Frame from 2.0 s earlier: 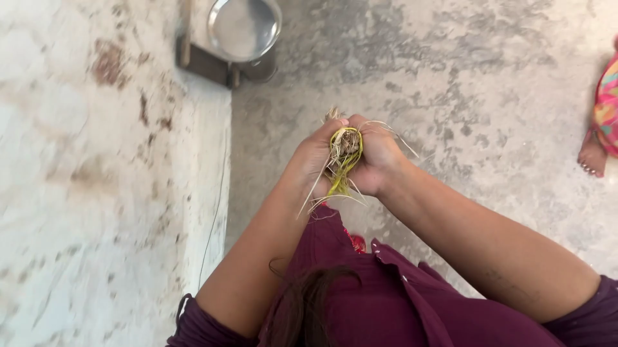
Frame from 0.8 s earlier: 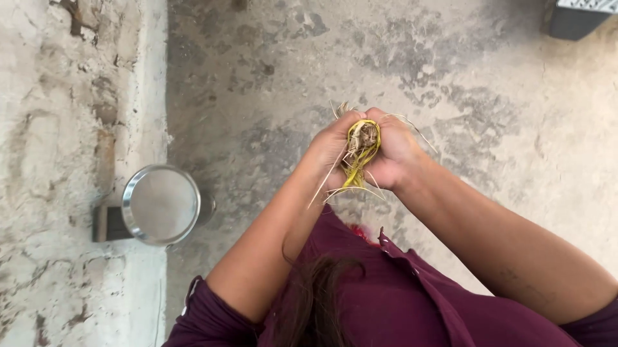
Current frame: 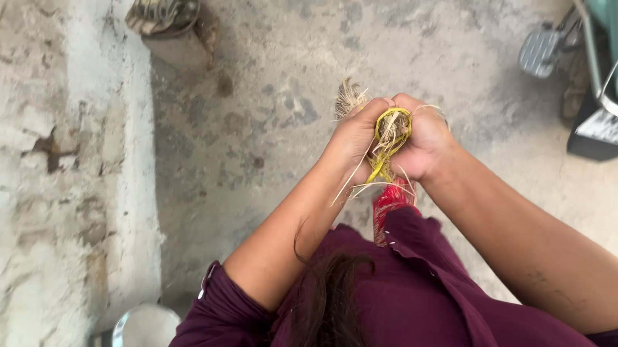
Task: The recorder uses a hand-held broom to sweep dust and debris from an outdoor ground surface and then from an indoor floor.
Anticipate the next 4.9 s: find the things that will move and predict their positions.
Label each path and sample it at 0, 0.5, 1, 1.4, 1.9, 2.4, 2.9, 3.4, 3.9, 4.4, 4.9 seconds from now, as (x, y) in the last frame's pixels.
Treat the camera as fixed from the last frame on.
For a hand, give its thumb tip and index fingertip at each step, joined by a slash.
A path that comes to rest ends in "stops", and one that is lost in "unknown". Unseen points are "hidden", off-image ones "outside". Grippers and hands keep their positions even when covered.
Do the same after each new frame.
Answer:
straw hand broom tied with yellow cord: (386, 127) outside outside outside outside outside outside outside outside outside outside
left hand: (386, 102)/(391, 105) outside outside outside outside outside outside outside outside outside outside
right hand: (384, 104)/(377, 104) outside outside outside outside outside outside outside outside outside outside

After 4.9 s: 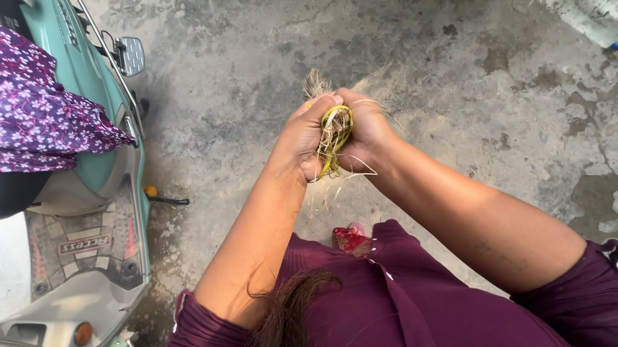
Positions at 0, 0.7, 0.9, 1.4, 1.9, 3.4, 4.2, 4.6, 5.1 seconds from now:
straw hand broom tied with yellow cord: (334, 123) (288, 128) (262, 126) (246, 114) (293, 102) (278, 65) outside outside outside
left hand: (338, 95)/(344, 97) (280, 100)/(291, 92) (256, 104)/(263, 95) (241, 88)/(255, 82) (288, 78)/(291, 76) (277, 38)/(283, 34) outside outside outside
right hand: (332, 89)/(322, 97) (277, 97)/(266, 109) (249, 99)/(244, 105) (234, 82)/(223, 88) (281, 74)/(270, 82) (269, 32)/(258, 37) outside outside outside

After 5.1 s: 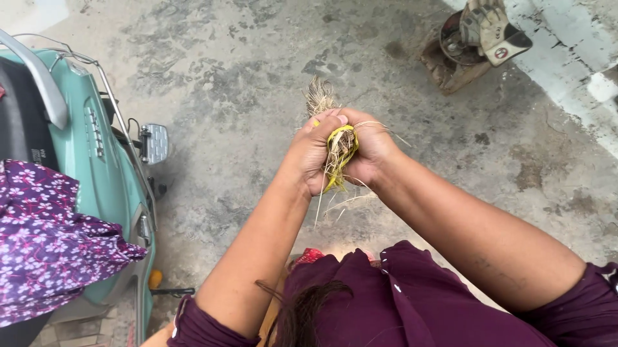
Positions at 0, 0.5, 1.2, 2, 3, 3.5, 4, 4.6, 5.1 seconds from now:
straw hand broom tied with yellow cord: (337, 142) (291, 97) (315, 12) outside outside outside outside outside (351, 19)
left hand: (345, 116)/(351, 110) (290, 77)/(291, 75) outside outside outside outside outside outside (331, 47)/(339, 43)
right hand: (333, 112)/(318, 119) (281, 77)/(269, 85) outside outside outside outside outside outside (331, 41)/(343, 43)

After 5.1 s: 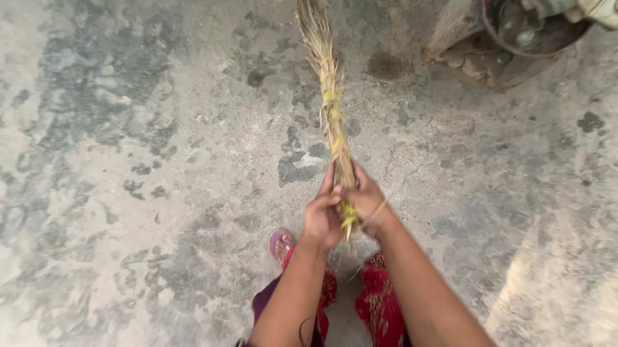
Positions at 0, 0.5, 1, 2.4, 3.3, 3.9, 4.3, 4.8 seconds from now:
straw hand broom tied with yellow cord: (333, 116) (308, 136) (305, 161) (334, 175) (316, 169) (331, 171) (410, 154) (364, 157)
left hand: (342, 198)/(334, 163) (318, 182)/(310, 160) (318, 169)/(317, 171) (330, 199)/(332, 198) (340, 198)/(341, 195) (343, 198)/(349, 198) (374, 195)/(369, 182) (404, 212)/(389, 195)
right hand: (333, 187)/(342, 160) (304, 194)/(305, 163) (315, 177)/(304, 175) (323, 202)/(315, 203) (334, 203)/(328, 202) (343, 206)/(338, 209) (369, 191)/(368, 180) (383, 190)/(379, 192)

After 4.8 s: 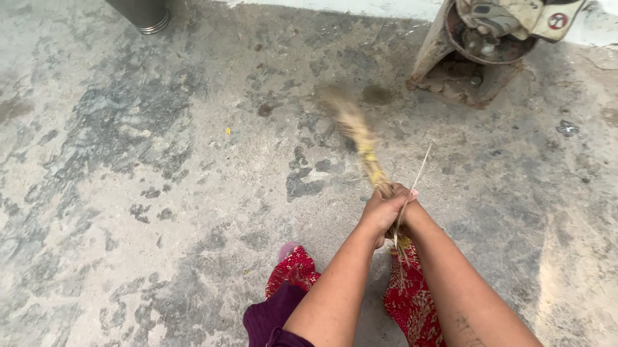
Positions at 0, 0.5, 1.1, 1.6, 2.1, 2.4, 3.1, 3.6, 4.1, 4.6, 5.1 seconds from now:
straw hand broom tied with yellow cord: (370, 162) (421, 189) (327, 150) (321, 166) (329, 163) (343, 182) (343, 177) (339, 171) (310, 161) (307, 163) (306, 173)
left hand: (414, 192)/(397, 192) (431, 221)/(413, 210) (359, 187)/(341, 173) (340, 188)/(332, 186) (351, 189)/(328, 178) (346, 200)/(351, 203) (344, 190)/(350, 191) (329, 204)/(339, 199) (307, 201)/(299, 191) (314, 196)/(320, 189) (314, 200)/(318, 197)
right hand: (390, 200)/(387, 205) (391, 213)/(388, 215) (345, 170)/(334, 180) (330, 176)/(321, 192) (328, 185)/(328, 193) (342, 189)/(338, 195) (331, 193)/(321, 193) (329, 204)/(327, 196) (304, 200)/(301, 184) (307, 202)/(305, 189) (304, 203)/(304, 193)

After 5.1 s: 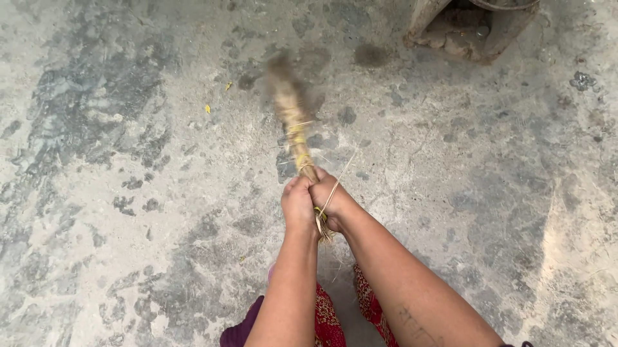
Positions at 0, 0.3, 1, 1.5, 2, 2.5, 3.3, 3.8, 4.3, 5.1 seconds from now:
straw hand broom tied with yellow cord: (299, 149) (282, 144) (274, 160) (267, 164) (245, 169) (219, 184) (237, 175) (269, 168) (274, 165) (295, 193)
left hand: (310, 177)/(314, 173) (295, 182)/(286, 173) (290, 187)/(293, 186) (264, 179)/(271, 181) (266, 185)/(266, 181) (249, 195)/(230, 194) (270, 196)/(261, 196) (277, 194)/(273, 189) (292, 189)/(287, 186) (321, 219)/(306, 209)
right hand: (300, 183)/(299, 171) (285, 188)/(282, 170) (285, 200)/(276, 189) (262, 193)/(258, 197) (253, 200)/(244, 196) (241, 201)/(233, 210) (256, 201)/(253, 205) (270, 196)/(260, 198) (289, 193)/(282, 193) (315, 225)/(302, 222)

